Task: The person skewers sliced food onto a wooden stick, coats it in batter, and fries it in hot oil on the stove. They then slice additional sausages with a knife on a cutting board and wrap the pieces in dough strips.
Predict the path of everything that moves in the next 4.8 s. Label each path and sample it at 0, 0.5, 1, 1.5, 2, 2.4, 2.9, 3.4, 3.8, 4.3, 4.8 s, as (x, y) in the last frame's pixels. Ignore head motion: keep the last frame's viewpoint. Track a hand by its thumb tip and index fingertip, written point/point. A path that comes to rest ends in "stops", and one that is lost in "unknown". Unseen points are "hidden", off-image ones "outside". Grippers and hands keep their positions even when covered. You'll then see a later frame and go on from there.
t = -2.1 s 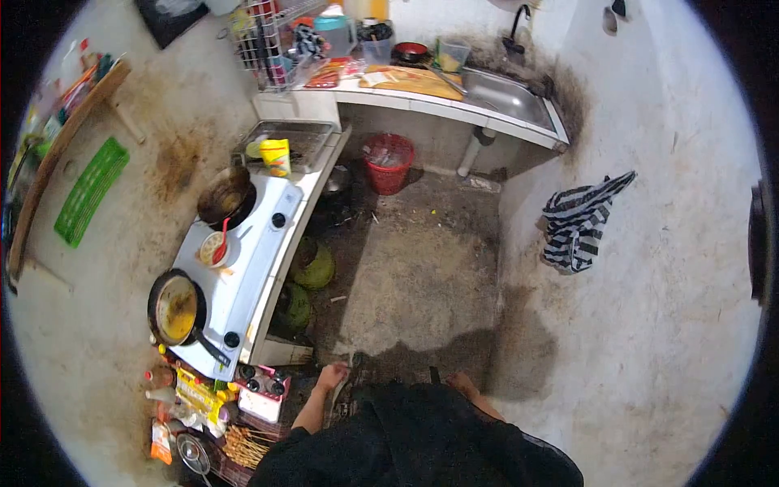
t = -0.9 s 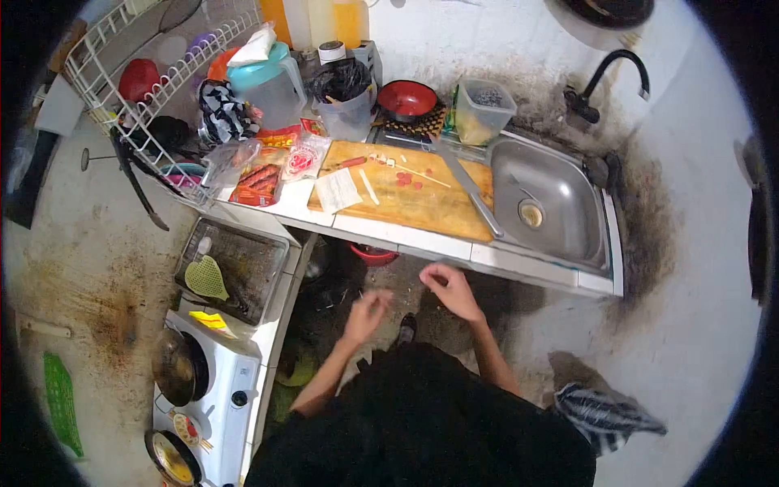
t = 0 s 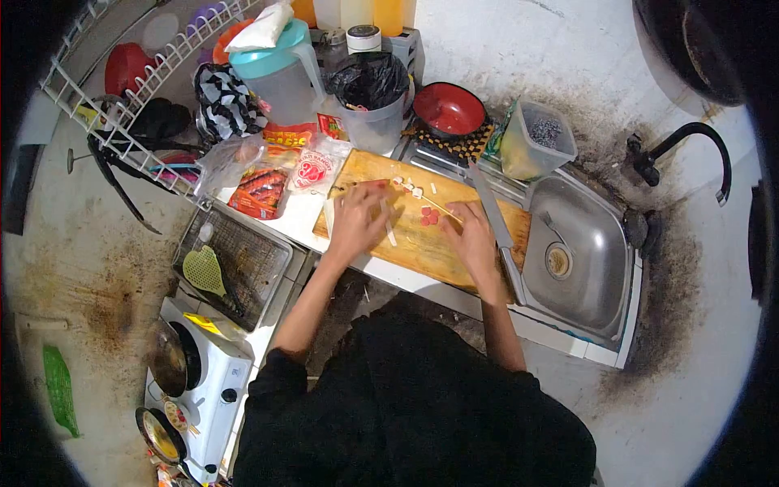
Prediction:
wooden skewer with food pieces: (422, 197) (426, 188) (431, 181) (429, 184) (430, 187) (432, 189) (429, 187) (430, 191) (433, 199) (456, 210) (457, 214)
small sausage slice: (426, 222) (426, 222) (426, 222) (426, 222) (426, 222) (426, 222) (426, 222) (426, 222) (426, 222) (426, 222) (408, 230)
left hand: (392, 213)/(389, 195) (398, 165)/(398, 157) (426, 175)/(412, 157) (425, 181)/(400, 151) (411, 168)/(392, 147) (414, 170)/(387, 148) (397, 158)/(370, 140) (403, 165)/(373, 146) (397, 179)/(372, 154) (391, 247)/(387, 227) (386, 244)/(382, 226)
right hand: (445, 223)/(449, 214) (442, 202)/(443, 201) (445, 198)/(449, 196) (442, 201)/(446, 199) (445, 205)/(447, 200) (446, 205)/(448, 202) (443, 204)/(445, 200) (446, 209)/(448, 204) (449, 216)/(451, 212) (464, 227)/(468, 221) (413, 233)/(414, 224)

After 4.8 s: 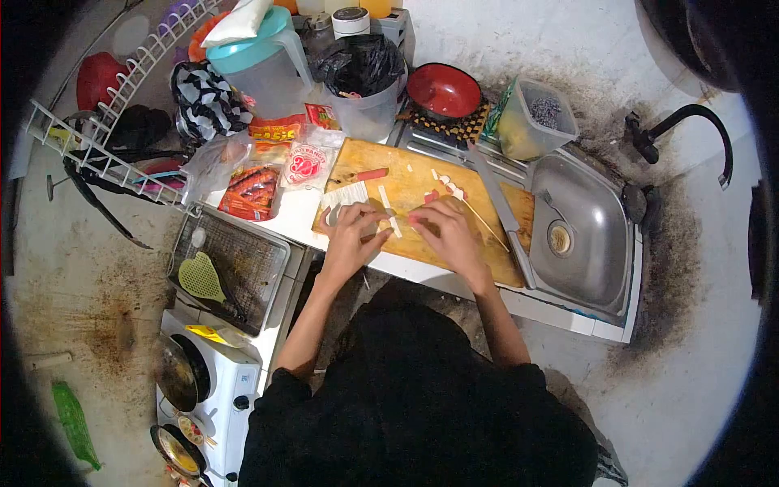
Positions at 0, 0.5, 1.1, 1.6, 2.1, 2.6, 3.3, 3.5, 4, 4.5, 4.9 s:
white dough strip: (389, 211) (382, 212) (384, 217) (388, 213) (387, 209) (388, 209) (383, 209) (381, 207) stops
small sausage slice: (413, 220) (396, 231) (397, 234) (397, 227) (394, 221) (392, 217) (389, 208) (388, 207) (387, 204) stops
left hand: (391, 238)/(386, 219) (394, 232)/(391, 224) (394, 241)/(391, 230) (395, 233)/(390, 226) (392, 228)/(386, 220) (390, 219)/(385, 213) (381, 209)/(381, 203) (377, 207)/(375, 192) (368, 217)/(378, 209) (365, 218)/(378, 210) (379, 217)/(378, 200)
right hand: (419, 224)/(420, 215) (403, 238)/(403, 228) (404, 236)/(406, 230) (406, 232)/(408, 225) (403, 227)/(402, 218) (400, 218)/(401, 210) (392, 210)/(395, 204) (394, 212)/(396, 206) (389, 204)/(393, 198) stops

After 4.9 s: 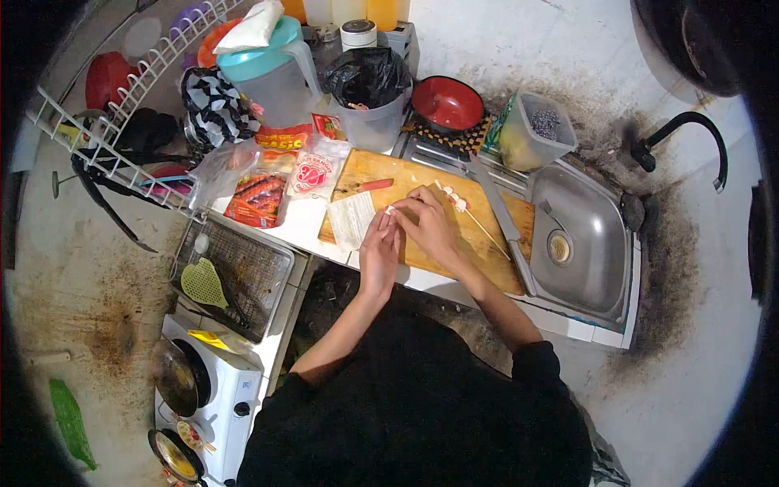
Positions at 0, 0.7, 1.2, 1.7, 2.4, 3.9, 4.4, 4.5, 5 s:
wooden skewer with food pieces: (466, 211) (466, 211) (449, 200) (435, 215) (440, 228) (361, 246) (251, 368) (234, 400) (202, 474)
white dough strip: (389, 211) (399, 217) (379, 211) (376, 208) (395, 221) (328, 225) hidden hidden hidden
left hand: (385, 226)/(384, 209) (391, 218)/(394, 208) (366, 212)/(370, 198) (371, 213)/(363, 182) (392, 225)/(379, 156) (333, 233)/(323, 216) (305, 378)/(299, 367) (282, 404)/(278, 397) (230, 477)/(228, 469)
right hand: (396, 214)/(398, 207) (454, 223)/(459, 215) (470, 219)/(469, 212) (475, 232)/(469, 224) (479, 245)/(474, 237) (408, 268)/(405, 265) (308, 371)/(308, 372) (288, 400)/(289, 402) (218, 452)/(222, 443)

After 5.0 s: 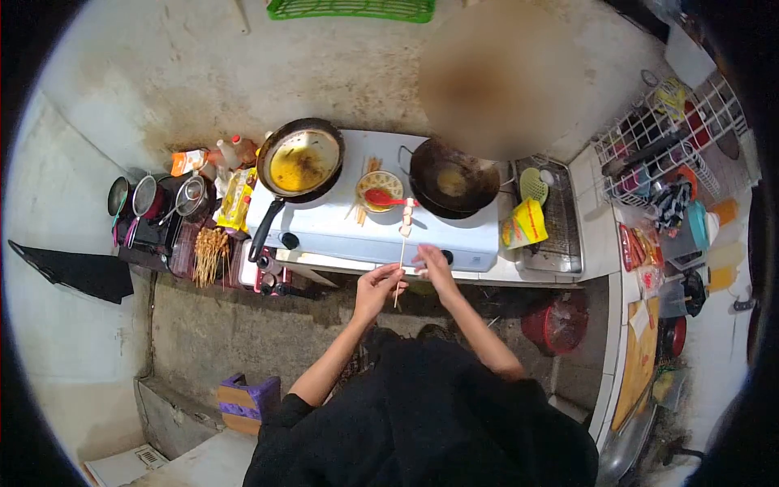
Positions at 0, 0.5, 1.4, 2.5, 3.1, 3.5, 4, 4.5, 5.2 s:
wooden skewer with food pieces: (404, 236) (323, 233) (363, 196) stops
red plastic spoon: (383, 197) (385, 190) (390, 177) (392, 169) (389, 178) (387, 181) (400, 169) (391, 172) (383, 175)
left hand: (399, 273)/(400, 266) (326, 270)/(326, 261) (359, 219)/(361, 214) stops
right hand: (421, 249)/(418, 248) (400, 198)/(396, 197) (427, 185)/(414, 186) (421, 179)/(410, 181) (425, 184)/(413, 185) (425, 186)/(414, 187) (425, 184)/(416, 185) (423, 181)/(413, 181) (417, 180)/(409, 182)

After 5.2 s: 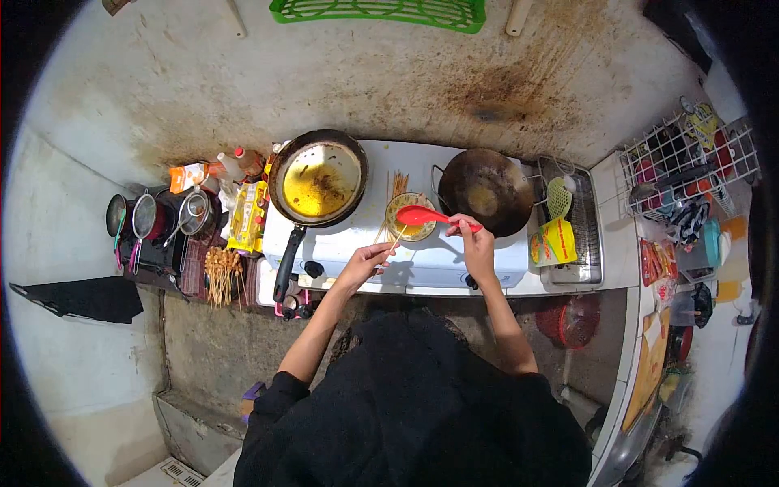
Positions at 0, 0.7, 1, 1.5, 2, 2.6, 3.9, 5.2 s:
wooden skewer with food pieces: (402, 231) (405, 225) (405, 227) (408, 226) (398, 219) (333, 208) (314, 203) (313, 204)
red plastic spoon: (427, 217) (440, 207) (429, 214) (442, 199) (439, 200) (430, 214) (425, 222) (416, 224)
left hand: (389, 252)/(396, 245) (391, 254)/(394, 247) (395, 254)/(395, 245) (394, 258)/(395, 249) (386, 253)/(389, 244) (328, 236)/(315, 236) (311, 242)/(313, 238) (314, 245)/(318, 241)
right hand: (463, 220)/(452, 220) (466, 221)/(458, 219) (461, 219)/(452, 219) (473, 207)/(460, 207) (478, 208)/(464, 207) (469, 219)/(456, 217) (454, 225)/(443, 223) (437, 252)/(442, 245)

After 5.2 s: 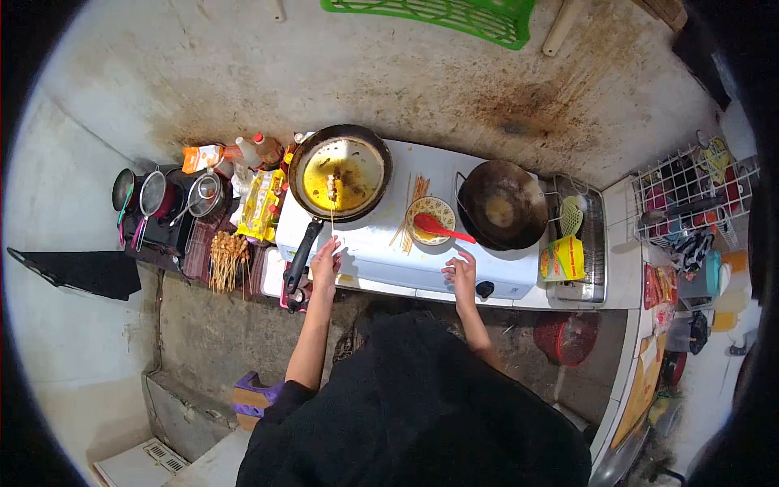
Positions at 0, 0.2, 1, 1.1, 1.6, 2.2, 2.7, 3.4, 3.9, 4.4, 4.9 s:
wooden skewer with food pieces: (333, 198) (332, 199) (335, 198) (338, 198) (323, 194) (322, 192) (327, 193) (329, 192) (350, 177) (328, 144) (322, 176)
frying pan with black handle: (341, 174) (341, 174) (341, 174) (341, 174) (341, 174) (341, 174) (341, 174) (340, 174) (341, 174) (304, 151) (309, 157)
left hand: (332, 240)/(335, 236) (332, 238)/(337, 234) (309, 299)/(309, 294) (300, 306)/(296, 299) (282, 275)/(275, 264) (291, 274)/(293, 261) (291, 275)/(296, 263) (299, 258)/(307, 263) (311, 260)/(307, 259) (275, 250)/(272, 249) (279, 255)/(275, 254)
right hand: (453, 258)/(458, 252) (454, 258)/(456, 253) (345, 233)/(336, 231) (355, 229)/(347, 228) (360, 211)/(355, 204) (361, 213)/(359, 213) (362, 218)/(362, 219) (364, 216)/(358, 207) (382, 209)/(378, 209) (364, 178)/(363, 175) (364, 190)/(362, 189)

